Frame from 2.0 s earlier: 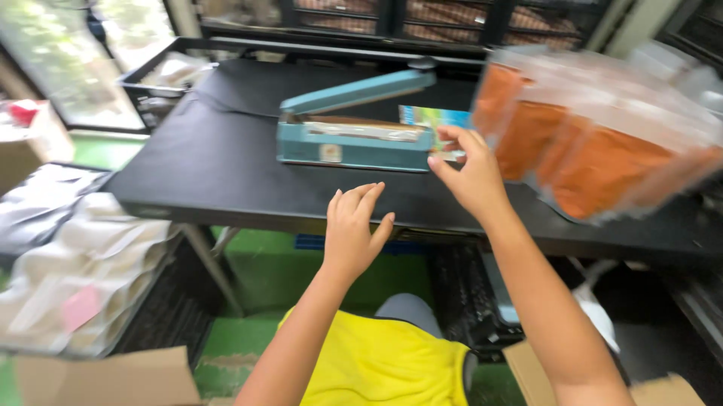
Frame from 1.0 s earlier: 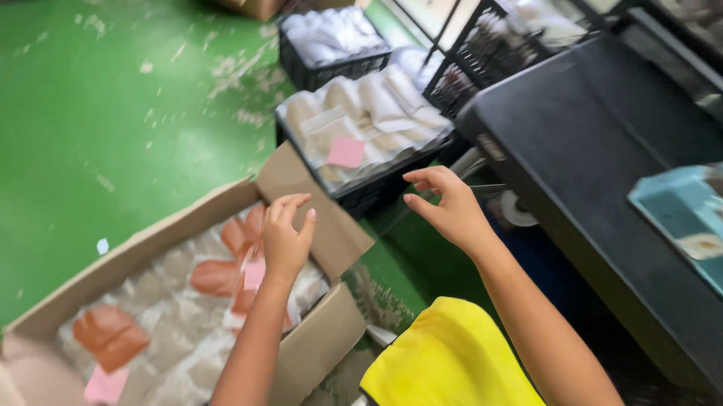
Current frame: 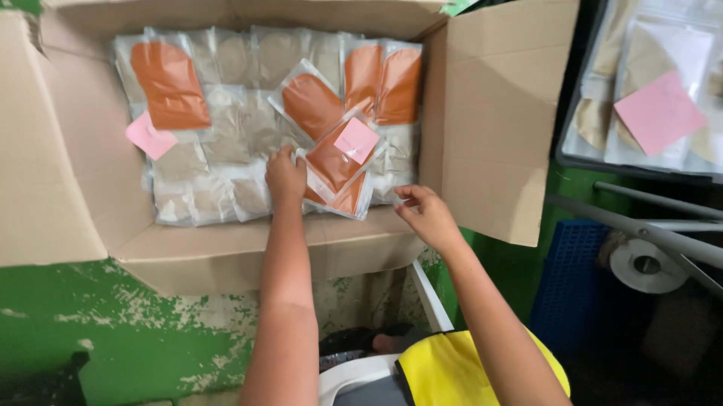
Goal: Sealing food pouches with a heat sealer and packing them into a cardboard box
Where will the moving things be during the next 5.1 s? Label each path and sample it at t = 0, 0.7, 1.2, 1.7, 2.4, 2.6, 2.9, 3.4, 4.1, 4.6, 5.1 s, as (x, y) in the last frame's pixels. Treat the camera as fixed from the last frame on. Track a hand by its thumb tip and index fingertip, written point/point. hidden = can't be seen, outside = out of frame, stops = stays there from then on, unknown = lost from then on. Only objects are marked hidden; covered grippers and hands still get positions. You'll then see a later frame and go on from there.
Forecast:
clear pouch of orange powder: (311, 105) (307, 112) (306, 146) (459, 240) outside outside outside outside outside outside outside
yellow cloth with dark trim: (469, 370) (469, 370) (469, 370) (469, 370) (469, 370) (469, 370) (469, 370) (434, 388) (431, 373) (441, 368) (492, 380)
left hand: (299, 158)/(292, 149) (310, 142)/(310, 142) (281, 164)/(277, 170) (402, 223)/(397, 220) (568, 405)/(563, 364) outside outside outside outside outside outside
right hand: (397, 208)/(396, 192) (379, 224)/(379, 211) (369, 204)/(366, 194) (483, 222)/(468, 205) (579, 405)/(570, 386) outside outside outside outside outside outside

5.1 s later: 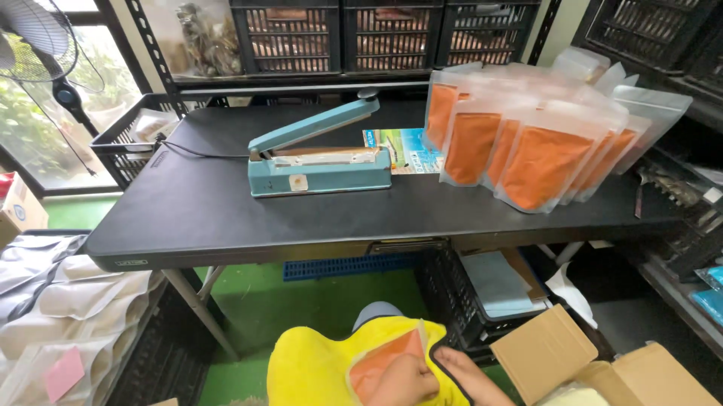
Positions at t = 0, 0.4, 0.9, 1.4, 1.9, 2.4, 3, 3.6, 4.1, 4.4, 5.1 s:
clear pouch of orange powder: (385, 363) (395, 366) (395, 376) (395, 387) (399, 392) (400, 404) (398, 400) (396, 401) (397, 398) (396, 397) (391, 387)
yellow cloth with dark trim: (345, 367) (347, 362) (346, 391) outside (347, 398) (344, 404) (341, 402) outside (342, 396) stops
left hand: (428, 386)/(419, 392) (431, 390)/(427, 403) outside outside (433, 360)/(428, 353) (429, 363)/(423, 376) (424, 357)/(421, 371) (422, 357)/(417, 372) (422, 350)/(417, 366) (419, 352)/(416, 371) (421, 345)/(416, 362)
right hand: (433, 356)/(432, 366) (438, 369)/(450, 376) (443, 386)/(453, 399) (448, 378)/(453, 392) (440, 371)/(434, 371) (440, 387)/(435, 386) (439, 376)/(436, 384) (439, 376)/(434, 386) (431, 371)/(428, 374) (438, 372)/(434, 383) outside/(406, 404)

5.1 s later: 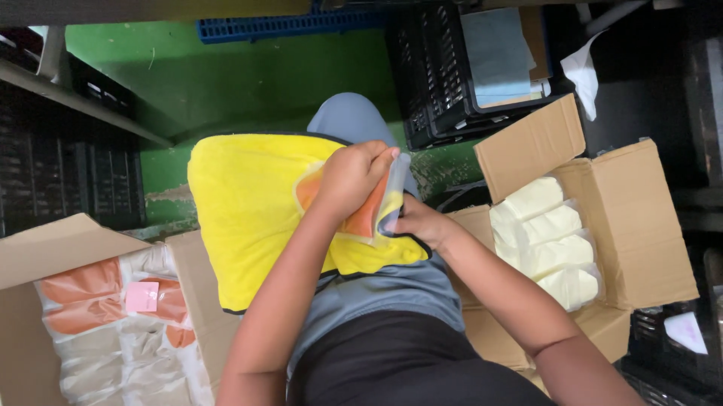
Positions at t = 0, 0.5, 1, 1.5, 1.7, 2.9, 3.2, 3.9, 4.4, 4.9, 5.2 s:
clear pouch of orange powder: (352, 200) (356, 203) (343, 194) (351, 181) (355, 192) outside outside outside outside outside outside
yellow cloth with dark trim: (289, 214) (296, 216) (290, 216) (324, 223) stops
left hand: (396, 152)/(386, 170) (396, 159)/(386, 172) (372, 146)/(363, 161) (353, 161)/(351, 166) (338, 188)/(346, 187) outside outside outside outside outside outside
right hand: (381, 230)/(369, 207) (429, 178)/(422, 175) (394, 187)/(401, 183) (445, 181)/(453, 138) (389, 190)/(383, 178) unknown

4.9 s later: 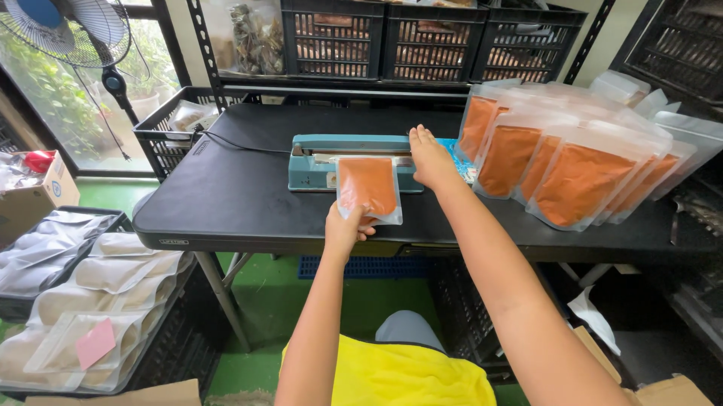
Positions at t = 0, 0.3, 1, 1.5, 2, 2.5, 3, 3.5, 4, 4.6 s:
clear pouch of orange powder: (368, 187) (368, 188) (368, 189) (366, 189) (367, 190) (393, 189) (505, 188) (534, 167) (541, 168) hidden
teal heat sealer lever arm: (358, 141) (357, 143) (358, 144) (359, 143) (357, 144) (360, 126) (354, 128) (354, 128) (354, 128) hidden
left hand: (369, 206)/(349, 199) (368, 207)/(348, 199) (368, 208)/(347, 202) (367, 209)/(346, 202) (367, 210)/(343, 203) (391, 224)/(367, 203) (482, 232)/(464, 198) (537, 244)/(528, 207) (534, 236)/(526, 201) (426, 250)/(420, 220)
right hand: (420, 175)/(414, 131) (424, 165)/(411, 131) (426, 158)/(410, 138) (426, 157)/(411, 137) (425, 154)/(410, 137) (421, 121)/(416, 105) (529, 147)/(522, 149) (550, 137)/(543, 140) (565, 148)/(572, 131) (431, 235)/(440, 208)

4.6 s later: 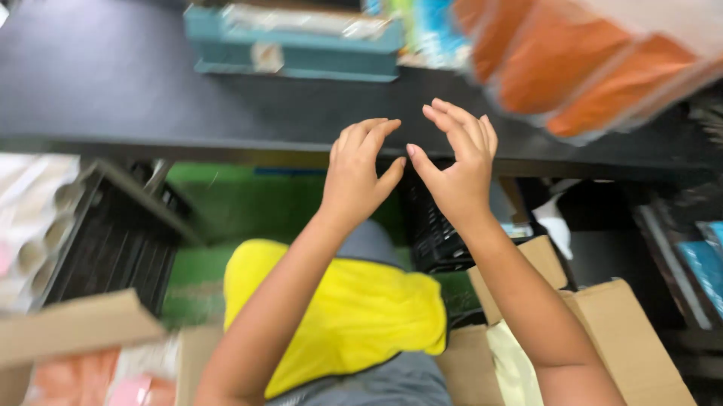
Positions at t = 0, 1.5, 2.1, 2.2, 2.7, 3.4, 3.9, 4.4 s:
clear pouch of orange powder: hidden outside outside outside outside outside (137, 355) (247, 320)
left hand: (400, 163)/(396, 122) outside outside outside outside outside outside/(120, 379) (198, 282)/(202, 290)
right hand: (408, 147)/(426, 109) (138, 397)/(117, 396) outside outside outside outside (155, 356)/(165, 342) (279, 330)/(270, 311)

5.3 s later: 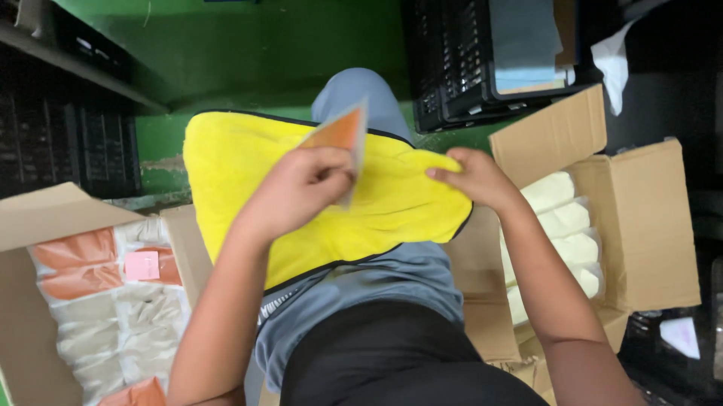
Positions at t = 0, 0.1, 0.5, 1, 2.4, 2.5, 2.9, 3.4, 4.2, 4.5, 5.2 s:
clear pouch of orange powder: (339, 147) (350, 153) (360, 162) (359, 167) (357, 182) (357, 181) (354, 183) (353, 184) (352, 183) (352, 184) (345, 181)
yellow cloth with dark trim: (316, 197) (316, 197) (299, 198) (290, 193) stops
left hand: (342, 183)/(358, 181) (377, 190)/(376, 197) (414, 197)/(403, 200) (409, 207)/(402, 205) (400, 137)/(386, 139) (400, 141)/(390, 144) (397, 140)/(389, 149) (402, 139)/(384, 155) (403, 133)/(393, 147) (407, 145)/(396, 153) (402, 142)/(390, 150)
right hand: (431, 174)/(441, 173) (449, 154)/(449, 153) (425, 185)/(424, 167) (413, 185)/(405, 175) (409, 146)/(408, 141) (409, 153)/(413, 145) (409, 148)/(408, 148) (419, 153)/(409, 148) (386, 215)/(374, 187) (397, 218)/(378, 186) (411, 143)/(410, 154)

